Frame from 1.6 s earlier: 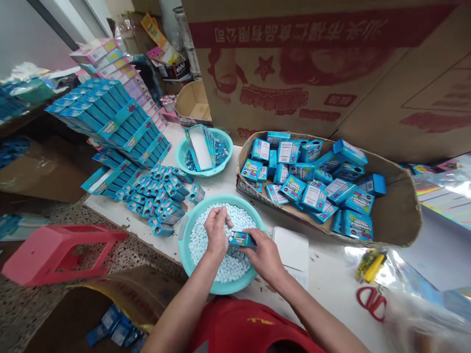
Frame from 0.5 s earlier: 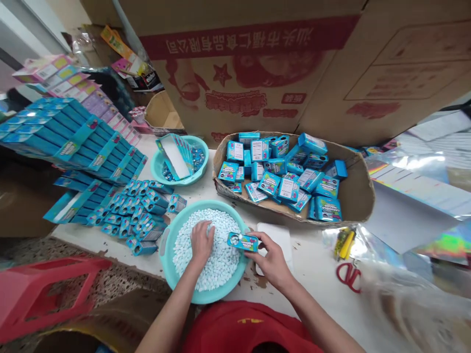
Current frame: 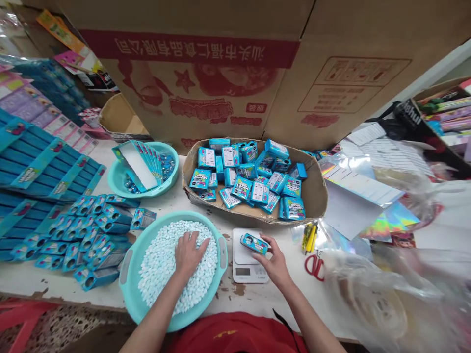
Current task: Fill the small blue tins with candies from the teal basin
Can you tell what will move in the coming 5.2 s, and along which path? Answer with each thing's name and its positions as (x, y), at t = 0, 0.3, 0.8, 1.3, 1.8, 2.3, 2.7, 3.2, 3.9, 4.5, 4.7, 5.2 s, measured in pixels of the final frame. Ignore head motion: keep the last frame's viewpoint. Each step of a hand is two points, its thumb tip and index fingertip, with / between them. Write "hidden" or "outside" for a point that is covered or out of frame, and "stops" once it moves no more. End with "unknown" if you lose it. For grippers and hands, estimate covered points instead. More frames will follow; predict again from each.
small blue candy tin: (260, 192) (260, 192) (254, 196) (251, 198) (246, 202) (193, 256) (195, 256) (195, 257) (201, 255) (201, 257) (191, 261) (187, 264)
left hand: (204, 239)/(199, 235) (201, 248)/(201, 248) (181, 241)/(184, 243) (175, 243)/(177, 245) (174, 243)/(174, 248) (159, 235)/(163, 239) (165, 236)/(169, 244) (169, 234)/(174, 246) (189, 253)/(189, 250) (177, 246)/(176, 253) (160, 247)/(161, 249) (155, 239)/(158, 242)
right hand: (255, 250)/(261, 237) (258, 194)/(268, 187) (258, 198)/(264, 193) unknown

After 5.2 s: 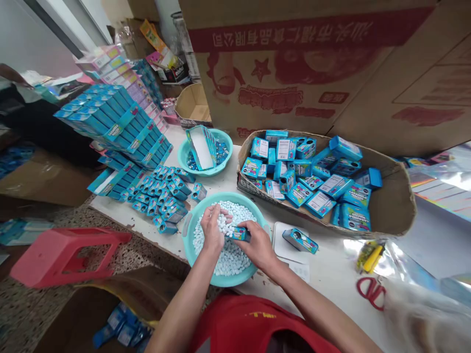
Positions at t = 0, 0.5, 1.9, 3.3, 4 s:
small blue candy tin: (238, 233) (245, 237) (300, 253) (357, 277) (350, 269)
left hand: (220, 204)/(219, 208) (230, 206)/(230, 210) (246, 219)/(243, 220) (278, 223)/(278, 224) (300, 242)/(304, 228)
right hand: (238, 238)/(237, 227) (245, 240)/(244, 228) (301, 262)/(305, 249) (356, 279)/(365, 275) (350, 272)/(357, 269)

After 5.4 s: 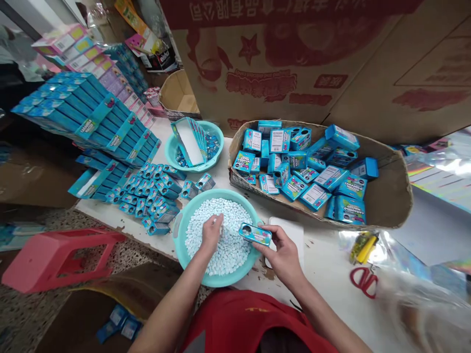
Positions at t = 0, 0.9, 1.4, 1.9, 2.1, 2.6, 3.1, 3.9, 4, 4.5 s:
small blue candy tin: (255, 234) (263, 241) (298, 234) (294, 232) (297, 236) stops
small blue candy tin: (282, 175) (282, 175) (282, 175) (284, 172) (278, 177) (239, 268) (250, 241) (232, 235) stops
left hand: (224, 215)/(222, 226) (219, 217)/(216, 220) (282, 179)/(286, 170) (283, 168)/(279, 163) (275, 175)/(269, 169) (219, 224)/(213, 216) (222, 218)/(220, 223) (214, 209)/(211, 213) (215, 209)/(212, 213) (217, 210)/(216, 217)
right hand: (255, 241)/(261, 229) (266, 249)/(270, 234) (302, 238)/(308, 232) (294, 242)/(298, 227) (292, 242)/(311, 228) (239, 282)/(243, 264) (247, 248)/(251, 238) (228, 244)/(229, 231) stops

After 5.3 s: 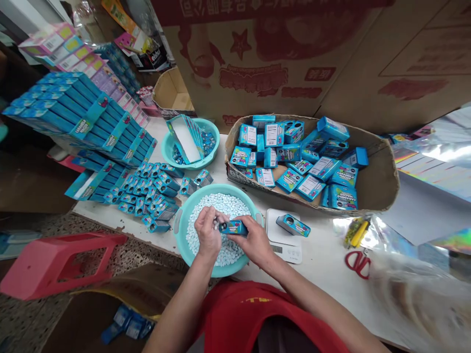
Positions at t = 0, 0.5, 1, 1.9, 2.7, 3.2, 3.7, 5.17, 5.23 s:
small blue candy tin: (294, 226) (294, 226) (294, 226) (294, 226) (294, 226) (294, 226) (294, 226) (160, 223) (163, 222)
small blue candy tin: (233, 227) (233, 225) (248, 223) (227, 230) (232, 230) (231, 228) (235, 230) (290, 228) (290, 228)
left hand: (213, 206)/(218, 217) (213, 204)/(216, 215) (244, 234)/(240, 228) (209, 201)/(207, 206) (214, 200)/(216, 211) (214, 201)/(215, 214) (210, 207)/(210, 212) (168, 224)/(158, 220) (168, 224)/(158, 219)
right hand: (230, 236)/(231, 223) (232, 232)/(235, 221) (247, 228)/(251, 218) (226, 234)/(227, 223) (230, 235)/(231, 224) (231, 236)/(233, 225) (233, 236)/(238, 225) (320, 208)/(324, 201) (316, 193)/(320, 188)

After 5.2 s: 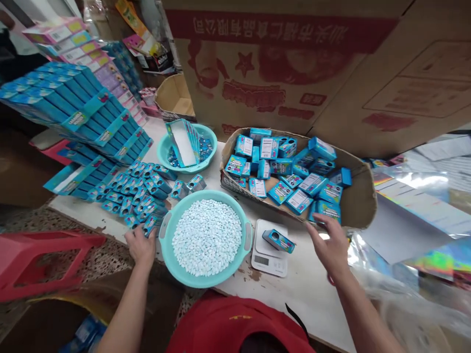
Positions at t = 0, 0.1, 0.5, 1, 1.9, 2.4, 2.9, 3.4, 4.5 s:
small blue candy tin: (278, 240) (278, 240) (278, 240) (278, 240) (244, 234) (244, 236) (263, 234) (279, 242) (279, 240)
small blue candy tin: (280, 192) (280, 192) (277, 191) (275, 194) stops
left hand: (155, 228)/(145, 223) (155, 228)/(145, 222) (190, 233)/(183, 225) (213, 235)/(208, 230) (216, 209)/(229, 213) (218, 217)/(224, 218) (223, 220)/(227, 219) (221, 227)/(220, 225) (212, 240)/(212, 238)
right hand: (307, 223)/(312, 216) (305, 208)/(309, 204) (272, 191)/(289, 183) (275, 196)/(283, 190) (240, 240)/(242, 229) (236, 240)/(240, 228) (263, 242)/(268, 231) (283, 251)/(291, 239) (240, 268)/(238, 267)

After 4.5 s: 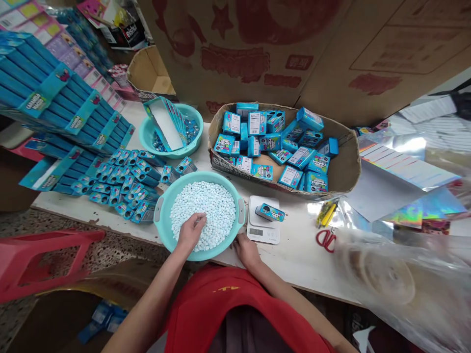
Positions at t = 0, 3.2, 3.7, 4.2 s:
left hand: (205, 218)/(206, 217) (135, 211)/(139, 212) (194, 234)/(184, 221) (190, 233)/(182, 221)

